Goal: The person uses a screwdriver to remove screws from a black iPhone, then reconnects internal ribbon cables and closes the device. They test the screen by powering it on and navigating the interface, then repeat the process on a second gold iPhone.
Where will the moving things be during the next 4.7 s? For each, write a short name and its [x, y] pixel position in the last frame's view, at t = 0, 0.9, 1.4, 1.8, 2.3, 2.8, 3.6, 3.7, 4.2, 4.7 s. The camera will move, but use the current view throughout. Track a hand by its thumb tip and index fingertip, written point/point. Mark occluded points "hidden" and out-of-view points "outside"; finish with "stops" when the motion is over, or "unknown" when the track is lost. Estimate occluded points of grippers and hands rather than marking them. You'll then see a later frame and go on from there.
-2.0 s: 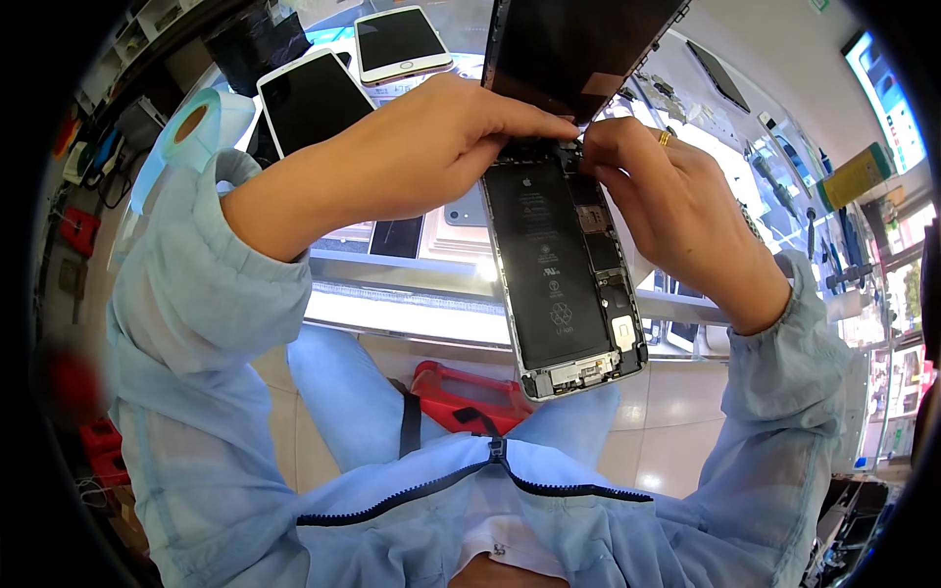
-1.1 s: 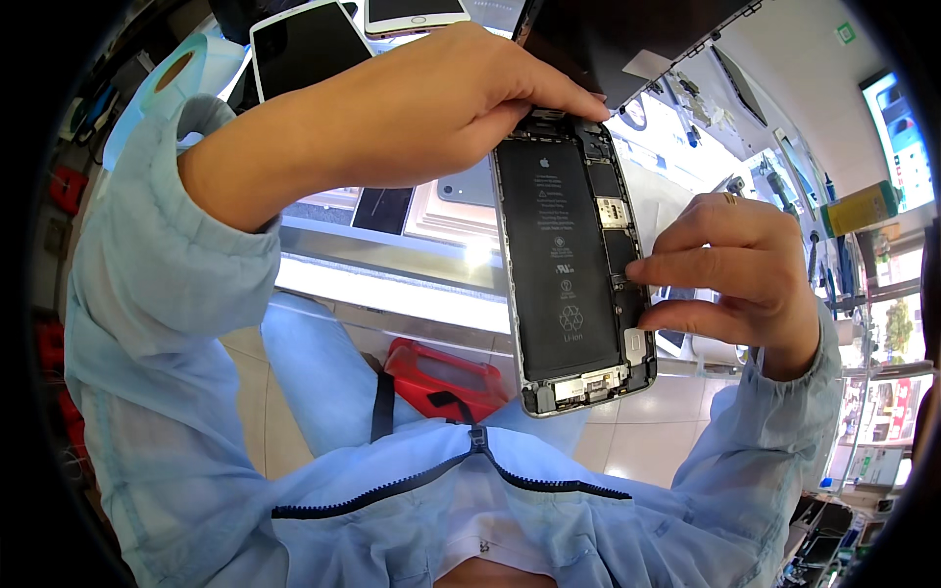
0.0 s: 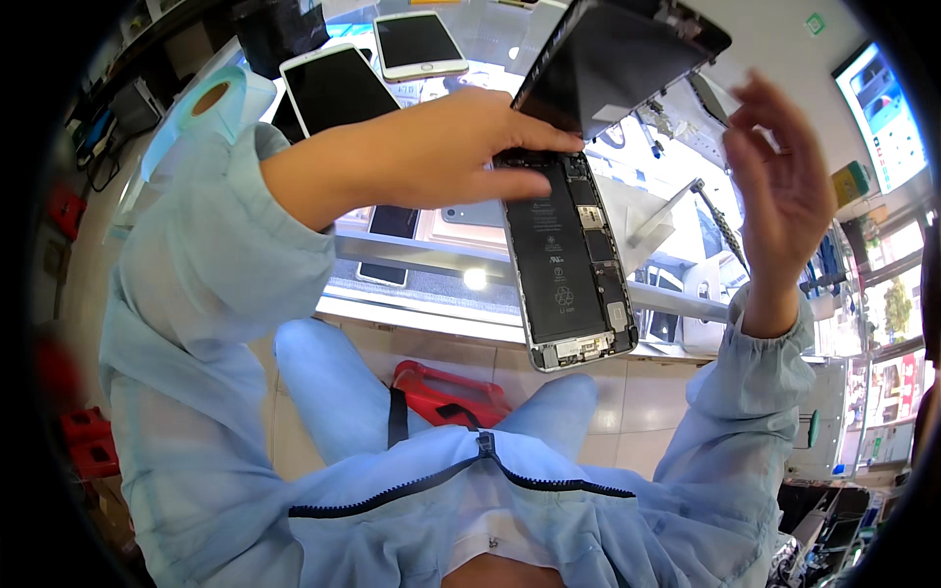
black iPhone: [566, 247] [567, 253] [557, 234] [587, 340] [450, 418] [451, 416] [424, 436] [426, 438] [459, 427] [465, 429]
left hand: [518, 182]/[573, 145] [468, 144]/[473, 165] [564, 101]/[523, 136] [535, 178]/[559, 151] [347, 365]/[482, 358] [359, 350]/[481, 360] [352, 350]/[444, 389] [355, 351]/[451, 391] [384, 350]/[495, 369] [390, 351]/[502, 375]
right hand: [712, 151]/[732, 99] [650, 286]/[656, 265] [535, 328]/[608, 268] [530, 431]/[603, 400] [453, 486]/[494, 459] [445, 485]/[484, 457] [454, 504]/[520, 460] [465, 509]/[516, 456] [517, 438]/[511, 385] [524, 438]/[517, 385]

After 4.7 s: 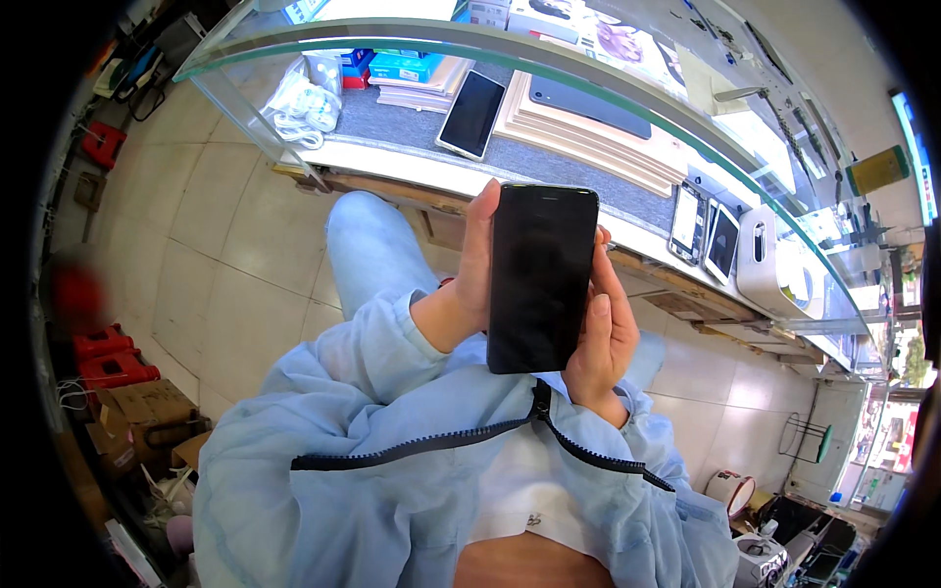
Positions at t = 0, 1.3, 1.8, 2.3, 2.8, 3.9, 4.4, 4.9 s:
black iPhone: [540, 278] [539, 256] [536, 255] [526, 262] [533, 275] [550, 283] [554, 282] [558, 287]
left hand: [475, 174]/[590, 217] [478, 152]/[587, 193] [458, 164]/[586, 191] [452, 168]/[573, 193] [465, 174]/[574, 204] [492, 178]/[583, 211] [499, 178]/[596, 215] [496, 176]/[602, 216]
right hand: [603, 297]/[597, 244] [512, 352]/[528, 295] [513, 352]/[522, 297] [517, 363]/[564, 275] [525, 346]/[591, 243] [555, 325]/[612, 245] [560, 320]/[613, 250] [573, 319]/[620, 252]

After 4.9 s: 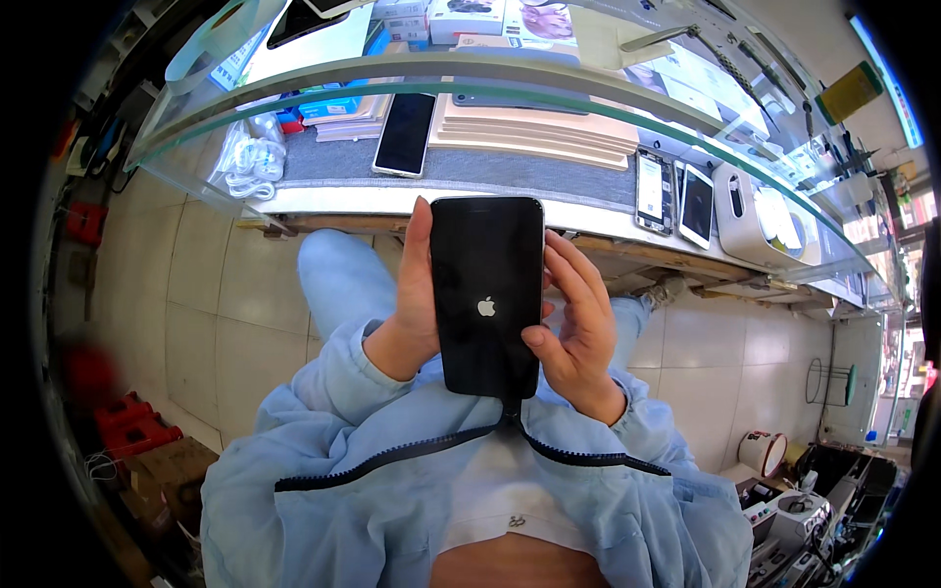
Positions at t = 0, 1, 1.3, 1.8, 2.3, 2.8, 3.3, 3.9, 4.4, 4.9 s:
black iPhone: [488, 297] [486, 302] [488, 302] [492, 302] [492, 302] [489, 303] [485, 279] [506, 297] [496, 355] [494, 371]
left hand: [405, 198]/[527, 211] [407, 205]/[525, 220] [407, 206]/[527, 224] [413, 206]/[527, 223] [416, 203]/[531, 224] [414, 206]/[528, 223] [414, 191]/[484, 179] [401, 201]/[468, 208] [416, 206]/[532, 229] [429, 209]/[537, 224]
right hand: [511, 328]/[549, 247] [502, 334]/[543, 255] [500, 338]/[546, 257] [505, 338]/[548, 255] [504, 338]/[549, 258] [502, 339]/[547, 256] [503, 375]/[500, 302] [578, 346]/[558, 279] [704, 246]/[632, 192] [858, 297]/[698, 159]

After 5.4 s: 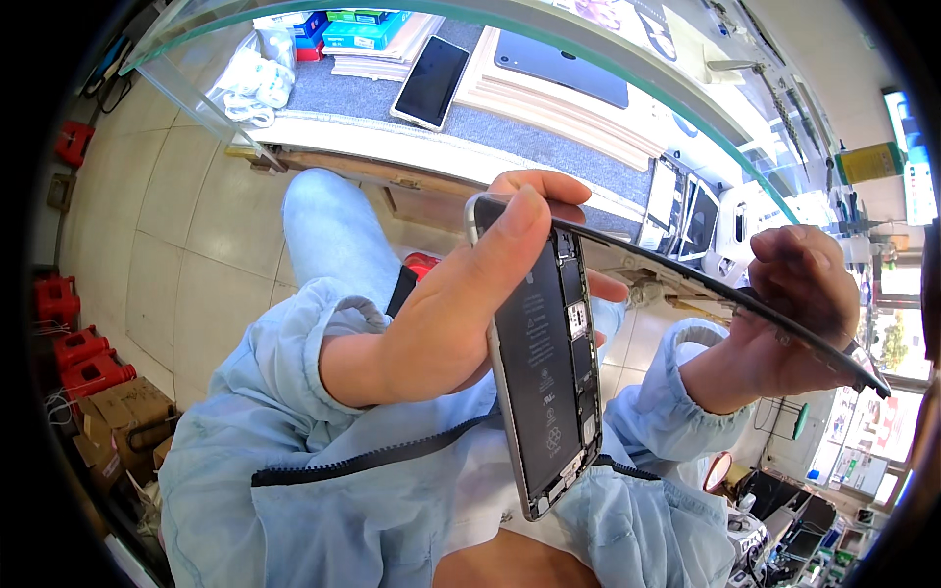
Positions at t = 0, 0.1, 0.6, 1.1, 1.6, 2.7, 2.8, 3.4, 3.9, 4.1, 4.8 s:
left hand: [499, 159]/[584, 193] [498, 158]/[585, 194] [447, 151]/[564, 176] [450, 155]/[571, 175] [467, 157]/[574, 185] [459, 155]/[563, 180] [467, 164]/[565, 187] [467, 159]/[565, 186] [477, 162]/[568, 191] [484, 160]/[570, 193] [449, 151]/[555, 174]
right hand: [872, 371]/[789, 200] [871, 372]/[788, 199] [859, 382]/[777, 194] [829, 389]/[763, 190] [833, 371]/[744, 180] [816, 367]/[731, 191] [813, 372]/[733, 192] [814, 362]/[728, 193] [813, 355]/[728, 190] [808, 374]/[729, 195] [768, 390]/[729, 247]

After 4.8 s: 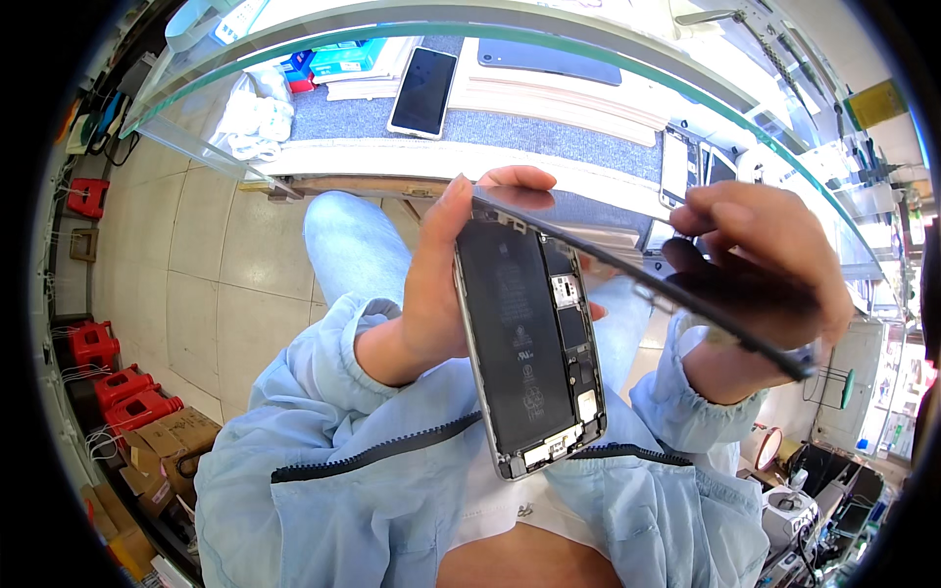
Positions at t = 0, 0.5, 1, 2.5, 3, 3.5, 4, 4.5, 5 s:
black iPhone: [532, 334] [503, 277] [497, 248] [536, 231] [545, 231] [547, 234] [556, 234] [573, 232] [575, 229]
left hand: [423, 163]/[531, 166] [415, 144]/[508, 137] [382, 138]/[540, 139] [450, 196]/[575, 214] [456, 199]/[578, 217] [459, 199]/[585, 222] [487, 194]/[581, 222] [502, 201]/[594, 225] [519, 200]/[600, 229]
right hand: [768, 376]/[711, 213] [541, 411]/[538, 320] [530, 365]/[519, 315] [596, 351]/[639, 342] [559, 340]/[601, 238] [568, 345]/[622, 219] [581, 342]/[626, 212] [620, 293]/[629, 207] [613, 263]/[625, 197]

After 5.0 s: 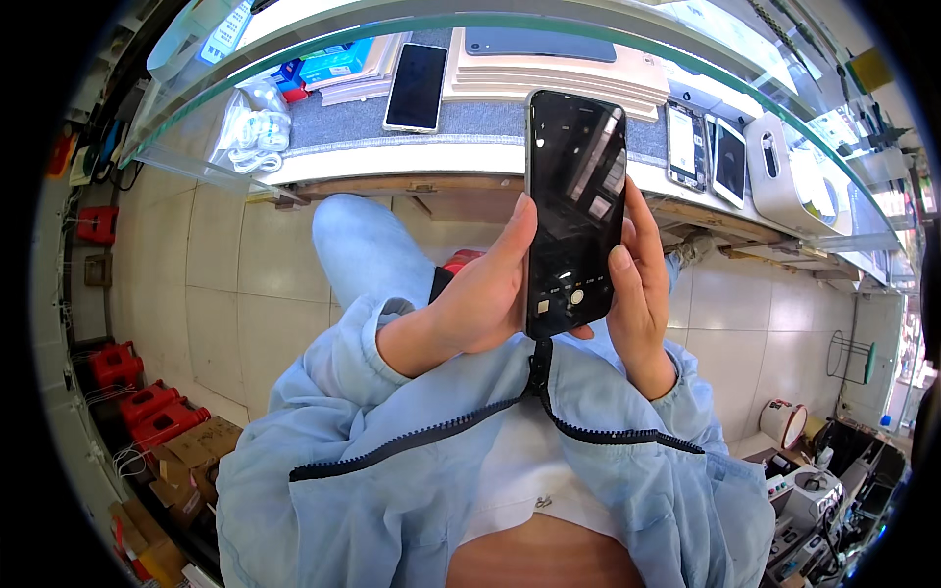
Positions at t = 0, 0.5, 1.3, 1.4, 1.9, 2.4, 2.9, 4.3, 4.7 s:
black iPhone: [575, 213] [572, 212] [544, 206] [544, 206] [548, 204] [551, 205] [552, 208] [508, 248] [510, 257]
left hand: [511, 189]/[603, 211] [509, 190]/[598, 204] [476, 171]/[577, 196] [477, 170]/[580, 191] [487, 175]/[584, 192] [489, 178]/[586, 192] [490, 180]/[587, 197] [452, 194]/[565, 199] [467, 252]/[568, 202]
right hand: [617, 246]/[625, 176] [611, 260]/[623, 174] [579, 302]/[602, 187] [564, 306]/[601, 186] [555, 308]/[605, 188] [556, 309]/[605, 188] [553, 311]/[605, 192] [551, 311]/[584, 211] [548, 315]/[578, 217]

